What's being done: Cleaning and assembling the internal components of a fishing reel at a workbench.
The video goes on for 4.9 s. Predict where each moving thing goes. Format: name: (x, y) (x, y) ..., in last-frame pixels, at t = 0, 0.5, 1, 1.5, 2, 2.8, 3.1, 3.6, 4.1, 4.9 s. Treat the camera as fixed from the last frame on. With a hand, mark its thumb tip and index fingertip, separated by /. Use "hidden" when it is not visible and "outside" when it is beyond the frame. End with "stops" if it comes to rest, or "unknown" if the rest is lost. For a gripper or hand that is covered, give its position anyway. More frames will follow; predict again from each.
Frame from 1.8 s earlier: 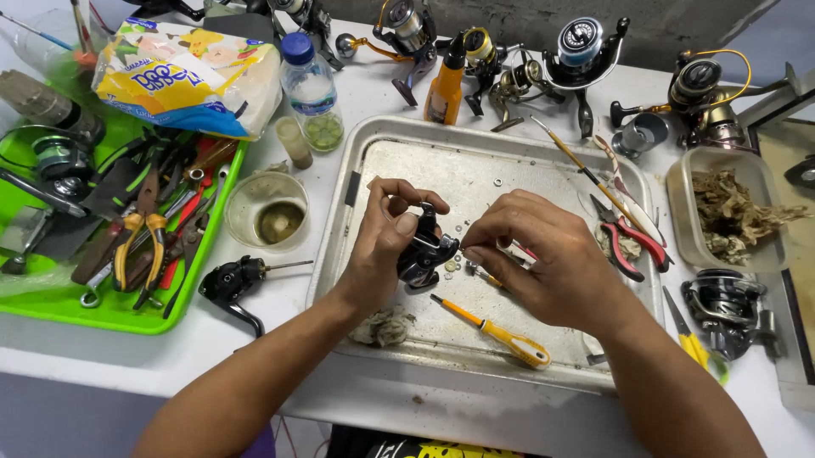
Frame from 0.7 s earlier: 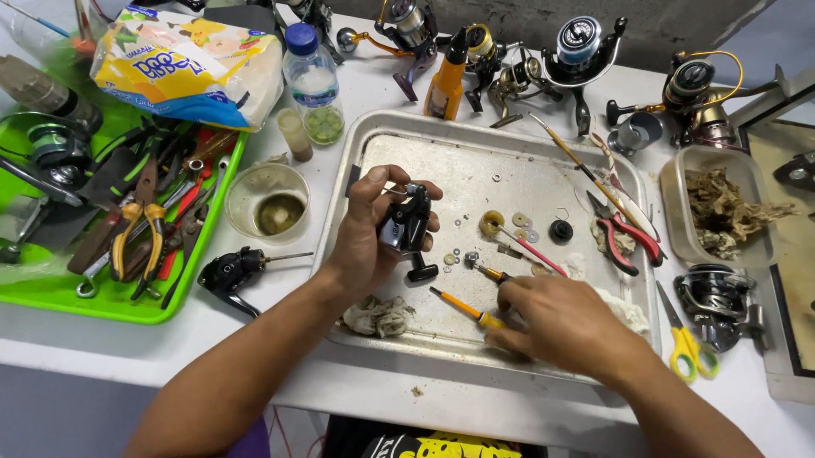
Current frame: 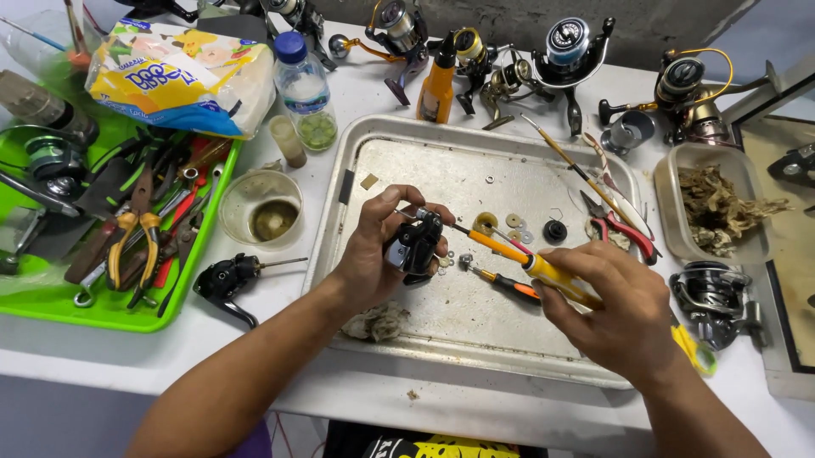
left hand: (396, 192)/(418, 207) (403, 197)/(421, 208) (403, 210)/(401, 191) (419, 221)/(406, 196) (419, 220)/(405, 196) (423, 220)/(409, 195) (428, 226)/(412, 198) (432, 231)/(414, 200) (428, 221)/(414, 198) (425, 216)/(408, 195)
right hand: (537, 282)/(552, 259) (535, 283)/(549, 260) (549, 284)/(535, 252) (523, 302)/(525, 255) (530, 288)/(547, 265) (516, 295)/(519, 263) (526, 263)/(519, 275) (523, 276)/(521, 260) (527, 275)/(527, 258) (513, 268)/(522, 249)

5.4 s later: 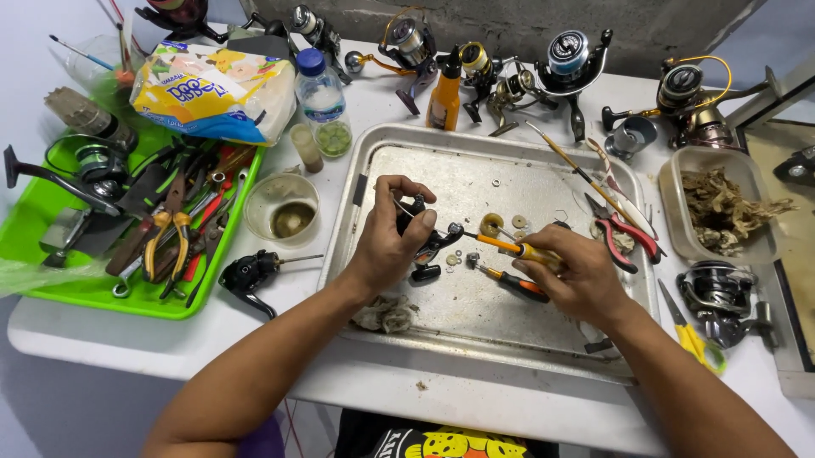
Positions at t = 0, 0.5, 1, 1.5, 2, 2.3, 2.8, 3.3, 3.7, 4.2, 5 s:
yellow-handled screwdriver: (523, 252) (526, 259) (525, 264) (528, 272) (528, 278) (529, 277) (528, 277) (523, 282) (522, 282) (524, 275) (519, 295)
left hand: (430, 214)/(413, 191) (437, 224)/(416, 191) (443, 236)/(422, 189) (451, 259)/(420, 188) (455, 267)/(423, 187) (457, 271)/(424, 186) (457, 264)/(421, 175) (451, 261)/(414, 166) (451, 260)/(406, 161) (448, 250)/(401, 155) (452, 261)/(419, 162)
right hand: (516, 260)/(516, 246) (527, 253)/(513, 257) (524, 259)/(505, 254) (523, 269)/(502, 260) (507, 299)/(508, 255) (526, 266)/(504, 265) (532, 267)/(509, 266) (513, 312)/(524, 277) (507, 312)/(517, 275) (516, 288)/(516, 262) (516, 304)/(507, 306)

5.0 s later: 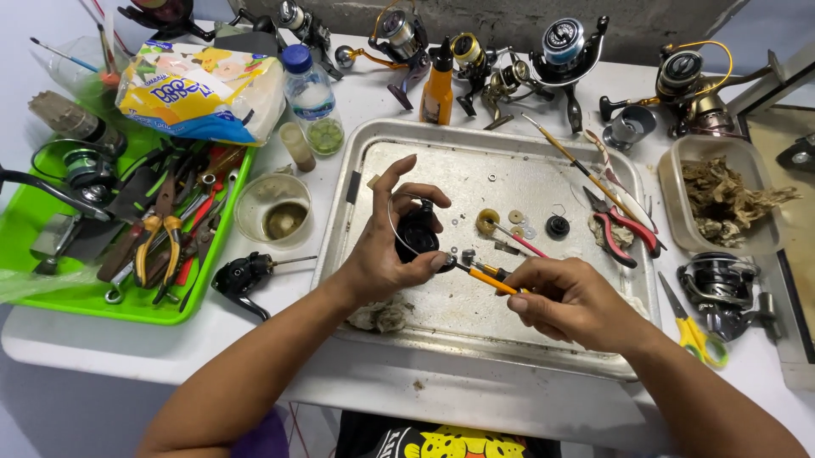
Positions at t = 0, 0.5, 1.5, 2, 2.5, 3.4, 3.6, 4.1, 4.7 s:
black reel rotor with wire bail: (416, 235) (457, 269) (460, 273) (434, 248) (426, 244) (457, 281) stops
yellow-handled screwdriver: (516, 293) (531, 266) (534, 268) (535, 255) (537, 265) (559, 316) (561, 315) (561, 316) (563, 309)
left hand: (446, 260)/(410, 159) (484, 307)/(457, 220) (484, 308)/(459, 221) (457, 278)/(434, 183) (452, 274)/(421, 173) (483, 318)/(467, 216) stops
right hand: (513, 302)/(503, 304) (502, 296)/(510, 266) (502, 297)/(512, 274) (534, 271)/(528, 247) (534, 269)/(525, 255) (509, 302)/(507, 295) (505, 305)/(507, 295) (505, 310)/(506, 300) (508, 310)/(512, 294)

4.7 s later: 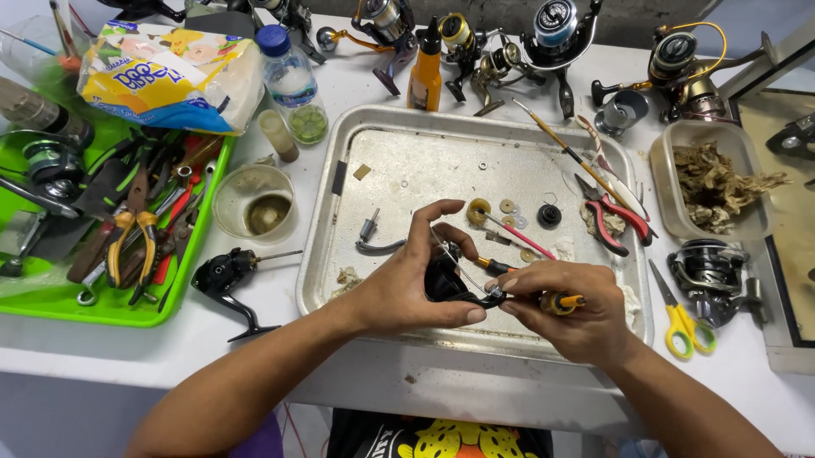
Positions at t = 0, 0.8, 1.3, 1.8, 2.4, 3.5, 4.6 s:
black reel rotor with wire bail: (448, 279) (448, 276) (444, 270) (445, 271) (442, 272) (448, 275) (365, 192)
yellow-handled screwdriver: (558, 303) (559, 301) (533, 280) (553, 282) (558, 290) (553, 292) (476, 303)
left hand: (477, 319)/(459, 207) (478, 318)/(457, 206) (472, 299)/(447, 190) (474, 311)/(450, 197) (476, 318)/(453, 195) (478, 318)/(458, 198) (326, 182)/(348, 126)
right hand: (501, 305)/(505, 289) (507, 303)/(512, 283) (503, 287)/(503, 278) (502, 295)/(511, 275) (510, 304)/(519, 287) (499, 307)/(504, 288) (472, 311)/(464, 291)

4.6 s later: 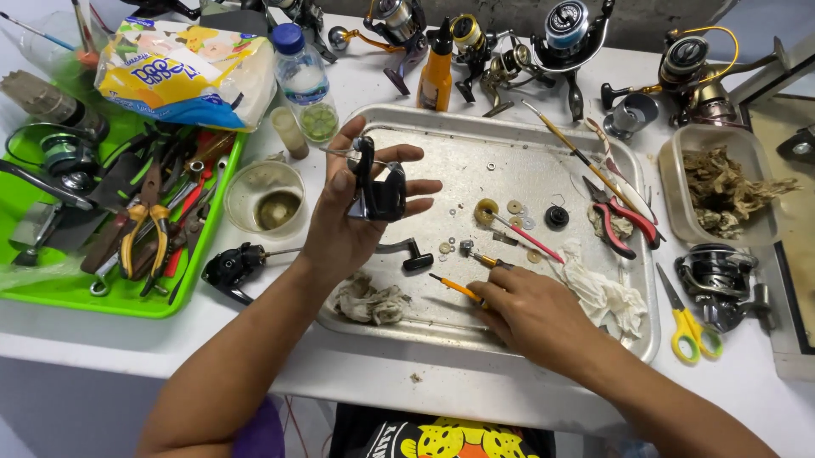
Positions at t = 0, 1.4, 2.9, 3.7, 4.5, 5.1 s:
black reel rotor with wire bail: (379, 188) (419, 243) (426, 247) (453, 287) (432, 235) (428, 230)
small stained crumpled rag: (369, 302) (480, 274) (497, 258) (490, 303) (470, 238) (482, 234)
left hand: (342, 177)/(364, 124) (458, 291)/(396, 147) (470, 319)/(378, 157) (470, 333)/(457, 174) (458, 271)/(413, 163) (473, 265)/(401, 145)
right hand: (481, 309)/(473, 289) (478, 275)/(465, 257) (488, 260)/(482, 276) (498, 333)/(454, 299) (481, 246)/(463, 226) (476, 285)/(522, 298)

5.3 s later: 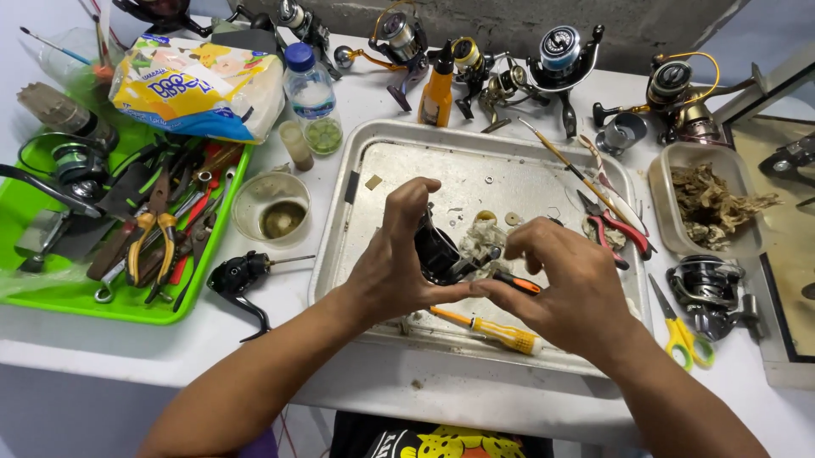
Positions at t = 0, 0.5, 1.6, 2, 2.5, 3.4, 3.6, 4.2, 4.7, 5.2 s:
black reel rotor with wire bail: (438, 249) (460, 231) (461, 243) (454, 233) (459, 240) (454, 233) (458, 241) (455, 232) (455, 235) (456, 241)
left hand: (482, 283)/(421, 180) (470, 266)/(460, 217) (469, 276)/(460, 226) (465, 258)/(453, 221) (467, 269)/(459, 228) (466, 263)/(456, 222) (468, 267)/(461, 221) (472, 257)/(457, 220) (469, 261)/(459, 221) (468, 269)/(462, 225)
right hand: (477, 283)/(511, 264) (506, 244)/(501, 249) (532, 223)/(529, 182) (544, 254)/(511, 190) (532, 192)/(493, 206) (539, 246)/(506, 197) (509, 242)/(512, 191) (483, 274)/(496, 201) (560, 198)/(499, 205) (538, 212)/(517, 184)

